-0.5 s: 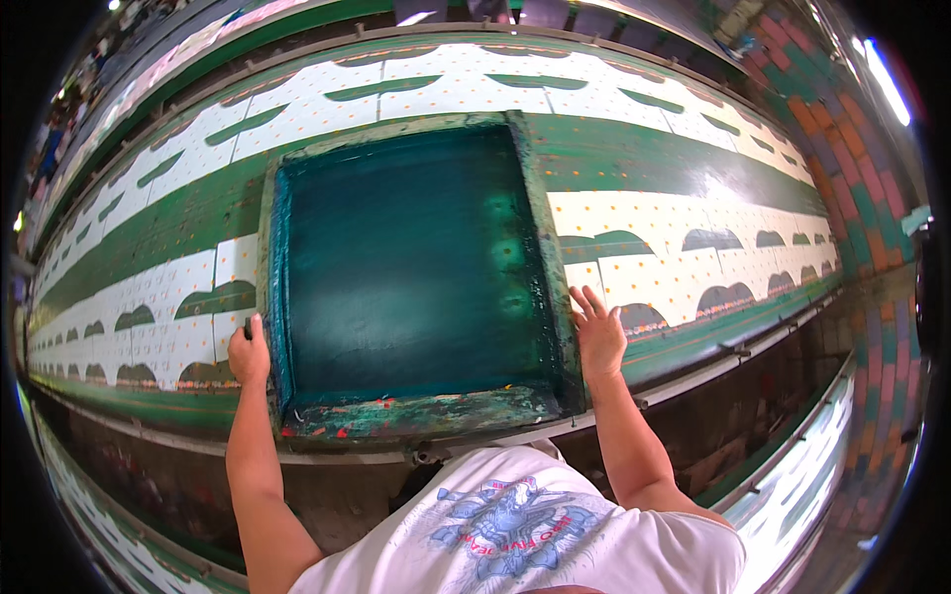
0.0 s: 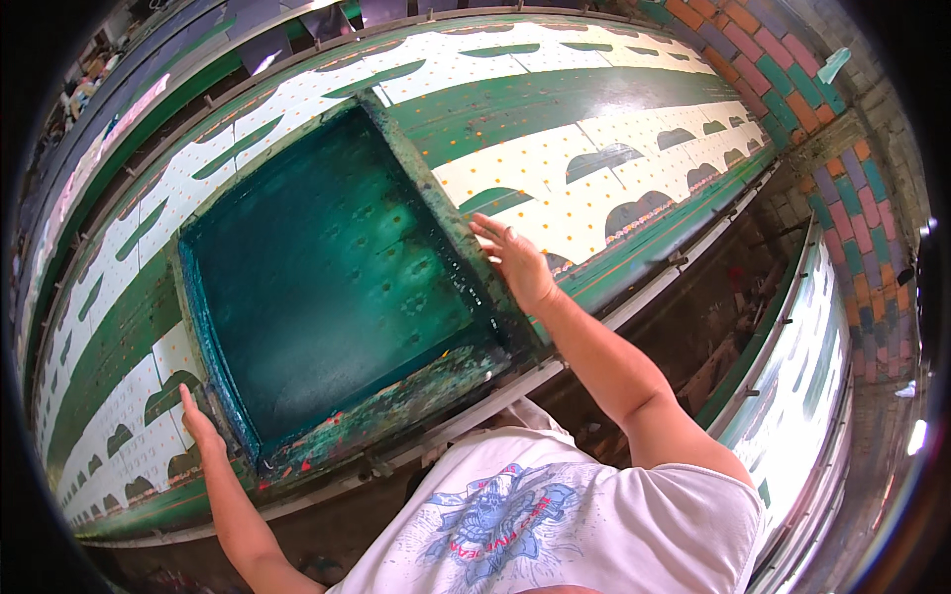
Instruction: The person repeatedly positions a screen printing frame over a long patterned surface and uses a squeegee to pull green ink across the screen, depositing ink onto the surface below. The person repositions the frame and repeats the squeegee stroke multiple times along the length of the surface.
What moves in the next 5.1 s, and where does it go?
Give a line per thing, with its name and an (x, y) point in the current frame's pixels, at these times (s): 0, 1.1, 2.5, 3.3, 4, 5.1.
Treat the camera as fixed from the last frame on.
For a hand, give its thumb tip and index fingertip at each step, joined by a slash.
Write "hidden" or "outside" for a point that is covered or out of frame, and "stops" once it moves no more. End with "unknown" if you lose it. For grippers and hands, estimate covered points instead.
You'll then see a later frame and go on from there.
green screen printing frame: (342, 282) (596, 161) (603, 171) stops
long paint-stained squeegee: (389, 411) (389, 411) (619, 233) (585, 188) (548, 145) (580, 183)
left hand: (180, 383)/(199, 385) (473, 222)/(469, 234) (515, 199)/(515, 234) (517, 204)/(513, 233) (514, 215)/(511, 241) (520, 203)/(511, 229)
right hand: (509, 227)/(477, 217) (685, 154)/(665, 152) (657, 227)/(642, 223) (617, 181)/(602, 174) (576, 138)/(561, 131) (616, 175)/(598, 173)

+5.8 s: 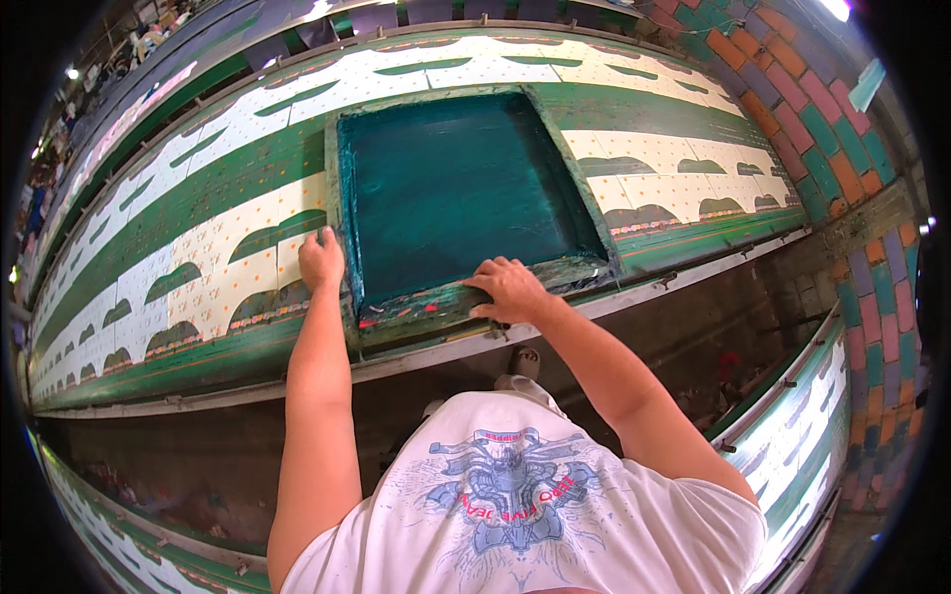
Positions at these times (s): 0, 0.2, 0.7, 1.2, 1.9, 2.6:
green screen printing frame: (458, 205) (458, 202) (474, 195) (464, 194) (518, 175) (671, 162)
left hand: (331, 223)/(321, 233) (321, 224)/(312, 241) (315, 234)/(300, 257) (310, 238)/(308, 266) (308, 211)/(323, 227) (550, 158)/(546, 173)
right hand: (478, 311)/(469, 283) (489, 309)/(481, 286) (615, 242)/(604, 253) (617, 251)/(604, 259) (654, 218)/(638, 230) (738, 203)/(729, 210)

